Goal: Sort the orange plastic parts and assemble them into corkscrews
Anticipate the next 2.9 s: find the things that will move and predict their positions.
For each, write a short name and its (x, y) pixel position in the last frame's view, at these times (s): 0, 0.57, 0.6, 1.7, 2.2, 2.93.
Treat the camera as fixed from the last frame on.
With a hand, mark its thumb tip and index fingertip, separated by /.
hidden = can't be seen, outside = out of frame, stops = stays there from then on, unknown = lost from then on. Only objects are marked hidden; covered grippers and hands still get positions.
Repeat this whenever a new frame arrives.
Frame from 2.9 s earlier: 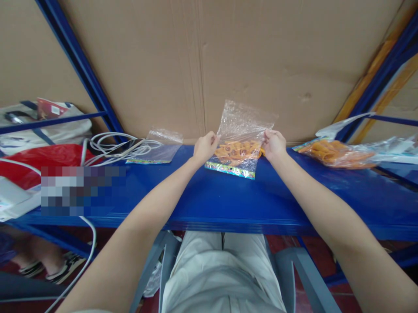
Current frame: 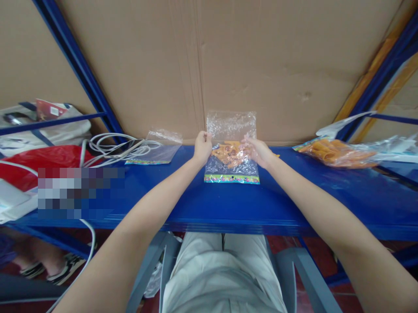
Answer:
clear plastic bag with colorful header: (231, 148) (228, 143) (229, 142) (173, 124) (164, 134) (154, 146)
left hand: (210, 133)/(209, 137) (204, 133)/(204, 135) (204, 133)/(203, 133) (167, 138)/(177, 133) unknown
right hand: (242, 136)/(244, 140) (238, 133)/(240, 143) (239, 132)/(241, 142) (253, 135)/(253, 135) (224, 168)/(219, 161) (224, 163)/(219, 156)

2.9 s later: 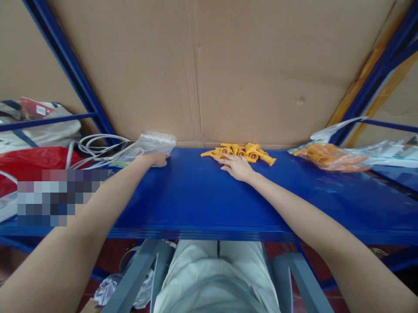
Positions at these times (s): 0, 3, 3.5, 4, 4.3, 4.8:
clear parts bag with colorful header: (334, 156) (312, 128) (231, 133) (239, 137) (237, 136) (233, 134)
left hand: (165, 165)/(171, 158) (215, 154)/(216, 150) (218, 129)/(216, 123) (223, 126)/(224, 129) (222, 125)/(222, 120) (216, 120)/(215, 122)
right hand: (220, 166)/(215, 159) (307, 128)/(311, 124) (238, 132)/(236, 129) (234, 144)/(234, 138) (237, 135)/(239, 130) (244, 128)/(246, 132)

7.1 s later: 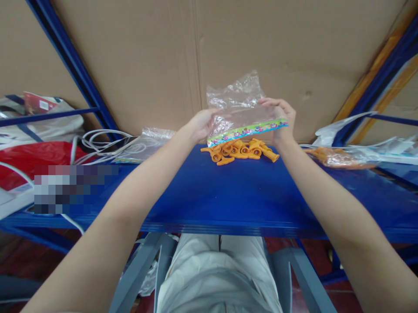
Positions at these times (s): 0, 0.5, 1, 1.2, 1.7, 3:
clear parts bag with colorful header: (242, 110) (241, 129) (242, 137) (242, 140) (244, 146) (239, 129)
left hand: (219, 100)/(223, 106) (229, 113)/(225, 124) unknown
right hand: (268, 102)/(266, 108) (259, 123)/(261, 128) unknown

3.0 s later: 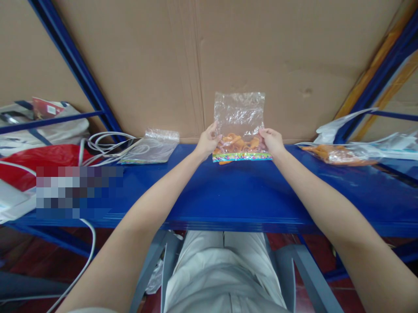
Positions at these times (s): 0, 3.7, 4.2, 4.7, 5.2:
clear parts bag with colorful header: (240, 128) (151, 149) stops
clear parts bag with colorful header: (340, 155) (340, 154) (336, 154) (292, 147) (234, 139)
left hand: (224, 132)/(222, 118) (225, 154)/(224, 150) (220, 154)/(216, 142) (223, 138)/(219, 130) (222, 124)/(227, 125)
right hand: (255, 128)/(260, 133) (308, 154)/(323, 149) (322, 149)/(321, 146) unknown

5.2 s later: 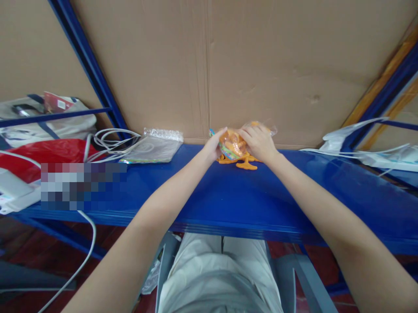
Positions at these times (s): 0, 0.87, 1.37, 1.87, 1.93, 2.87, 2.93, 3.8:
clear parts bag with colorful header: (240, 142) (238, 144) (234, 144) (234, 141) (234, 141) (237, 139) (238, 137) (243, 124)
left hand: (228, 125)/(232, 127) (225, 135)/(221, 129) (216, 135)/(214, 131) (220, 134)/(211, 128) (221, 135)/(210, 127) (223, 132)/(220, 128) (225, 131)/(221, 126) unknown
right hand: (245, 137)/(236, 132) (259, 145)/(256, 133) (263, 142)/(258, 140) (241, 149)/(234, 135) (243, 147)/(235, 136) (254, 132)/(249, 134) (256, 128)/(251, 129) (257, 101)/(256, 106)

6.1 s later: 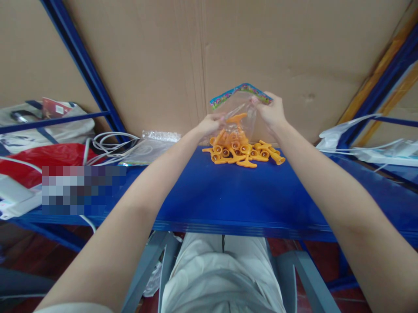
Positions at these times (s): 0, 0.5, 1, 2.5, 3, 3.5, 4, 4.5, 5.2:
clear parts bag with colorful header: (238, 113) (242, 83) (231, 133) (247, 140) (246, 147) (243, 152) stops
left hand: (227, 116)/(226, 113) (208, 88)/(215, 86) (212, 123)/(214, 122) (222, 132)/(222, 141) (222, 137)/(221, 141) (223, 131)/(219, 139) (225, 136)/(218, 142) (217, 134)/(216, 139) (223, 136)/(214, 139)
right hand: (249, 94)/(251, 97) (266, 78)/(260, 83) (260, 118)/(256, 126) (266, 124)/(270, 134) (274, 121)/(276, 135) (266, 126)/(271, 133) (257, 129)/(261, 137) (260, 127)/(263, 135) (261, 125)/(263, 135)

